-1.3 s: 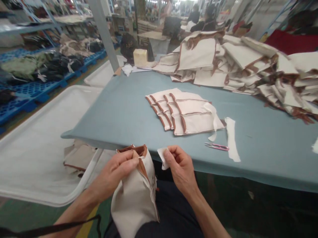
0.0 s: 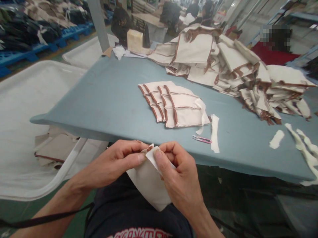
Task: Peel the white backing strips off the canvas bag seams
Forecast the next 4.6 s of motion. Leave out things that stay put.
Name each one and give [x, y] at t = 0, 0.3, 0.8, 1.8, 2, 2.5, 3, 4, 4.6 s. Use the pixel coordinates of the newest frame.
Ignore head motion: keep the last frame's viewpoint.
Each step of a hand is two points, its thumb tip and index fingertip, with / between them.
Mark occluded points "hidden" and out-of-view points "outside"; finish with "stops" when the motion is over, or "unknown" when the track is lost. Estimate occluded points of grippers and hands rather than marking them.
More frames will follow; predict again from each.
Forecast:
cream canvas bag with brown lining: [148, 180] [150, 180] [148, 180] [150, 176] [149, 178] [152, 179] [148, 185] [148, 189] [156, 195]
white backing strip: [153, 159] [154, 157] [155, 156] [151, 165] [151, 166] [156, 170] [159, 177] [163, 191] [160, 196]
left hand: [146, 157]/[154, 162] [147, 153]/[155, 158] [149, 155]/[151, 157] [145, 159]/[150, 167] [143, 155]/[147, 167] [145, 155]/[146, 167] [145, 155]/[143, 167] [143, 154]/[152, 159] [145, 162]/[159, 169]
right hand: [155, 150]/[157, 159] [155, 149]/[158, 158] [154, 150]/[156, 156] [147, 156]/[154, 162] [147, 154]/[154, 161] [151, 150]/[155, 161] [157, 145]/[158, 159] [154, 163]/[169, 163] [161, 162]/[165, 173]

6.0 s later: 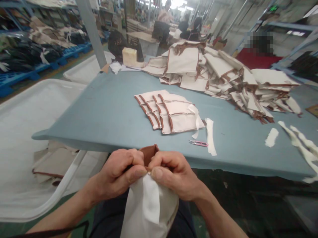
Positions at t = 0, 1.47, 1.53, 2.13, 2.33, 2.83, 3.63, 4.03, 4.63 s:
cream canvas bag with brown lining: [149, 202] [154, 200] [152, 200] [170, 198] [165, 202] [152, 200] [150, 203] [149, 204] [147, 206]
white backing strip: [151, 204] [133, 220] [132, 221] [148, 205] [146, 211] [136, 210] [135, 211] [134, 212] [132, 215]
right hand: [148, 177]/[153, 183] [163, 213]/[165, 180] [169, 200]/[167, 176] [166, 201]/[184, 173] [161, 196]/[179, 169] [158, 176]/[167, 175] [156, 172]/[164, 173] [153, 173]/[164, 172] [152, 174]/[161, 176]

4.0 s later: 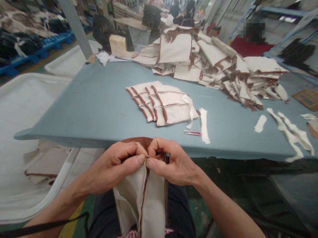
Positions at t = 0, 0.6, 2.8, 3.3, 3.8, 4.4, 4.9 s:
cream canvas bag with brown lining: [142, 193] [141, 196] [138, 196] [142, 193] [146, 192] [144, 204] [137, 200]
white backing strip: [127, 202] [125, 205] hidden [124, 205] [125, 215] [120, 231] [107, 223]
right hand: [146, 163]/[156, 162] [144, 164]/[154, 166] [146, 168]/[146, 175] [148, 165]/[149, 173] [152, 176]/[151, 181] [156, 195]/[158, 174] [155, 165]/[167, 171]

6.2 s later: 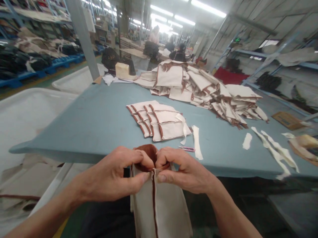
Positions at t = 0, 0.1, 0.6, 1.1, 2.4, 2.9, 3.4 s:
cream canvas bag with brown lining: [158, 200] [156, 201] [153, 201] [151, 204] [147, 208] [152, 204] [147, 199]
left hand: [145, 170]/[152, 177] [144, 170]/[151, 177] [146, 172]/[148, 185] [146, 174]/[145, 189] [143, 172]/[140, 181] [144, 171]/[142, 182] [147, 167]/[136, 181]
right hand: [153, 181]/[162, 178] [153, 179]/[162, 178] [150, 180]/[159, 179] [155, 174]/[160, 179] [148, 175]/[154, 179] [154, 174]/[158, 178] [150, 168]/[154, 173]

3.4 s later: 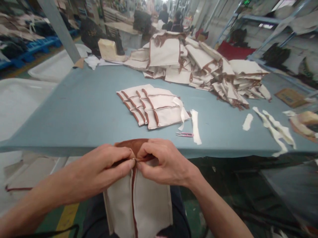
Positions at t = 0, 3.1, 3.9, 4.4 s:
cream canvas bag with brown lining: [138, 195] [140, 145] [115, 192] [127, 188]
white backing strip: [182, 113] [148, 124] [131, 167] [150, 160]
left hand: [137, 160]/[125, 175] [140, 133]/[140, 147] [126, 158]/[127, 171] [125, 154]/[124, 167]
right hand: [141, 161]/[145, 166] [145, 122]/[147, 132] [132, 159]/[135, 170] [144, 144]/[152, 155]

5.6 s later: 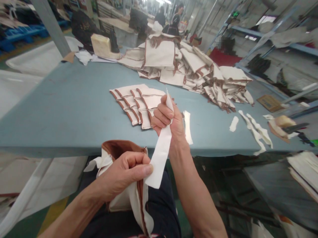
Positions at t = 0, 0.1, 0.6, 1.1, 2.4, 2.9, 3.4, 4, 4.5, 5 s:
cream canvas bag with brown lining: [128, 188] [129, 189] [119, 190] [118, 191] [98, 185] [103, 182] [100, 181] [103, 179] [106, 174] [105, 174]
white backing strip: [97, 163] [98, 164] [85, 172] [80, 183] hidden hidden hidden hidden hidden hidden
white backing strip: [163, 145] [163, 146] [157, 151] [139, 172] [125, 174] [123, 166] [122, 164] [127, 163] [129, 167] [129, 169]
left hand: [157, 169]/[145, 177] [158, 171]/[145, 180] [139, 181]/[123, 193] [137, 167]/[127, 181] [109, 172]/[113, 175] [116, 169]/[121, 171] [108, 158]/[119, 167] [116, 166]/[116, 168] [113, 166]/[117, 168] [110, 170]/[116, 171]
right hand: [169, 88]/[162, 102] [169, 88]/[163, 103] [179, 106]/[176, 117] [141, 173]/[141, 167] [123, 168]/[129, 179] [123, 163]/[127, 172] [120, 160]/[125, 168] [120, 160]/[124, 167] [118, 161]/[123, 169] [118, 164]/[126, 168]

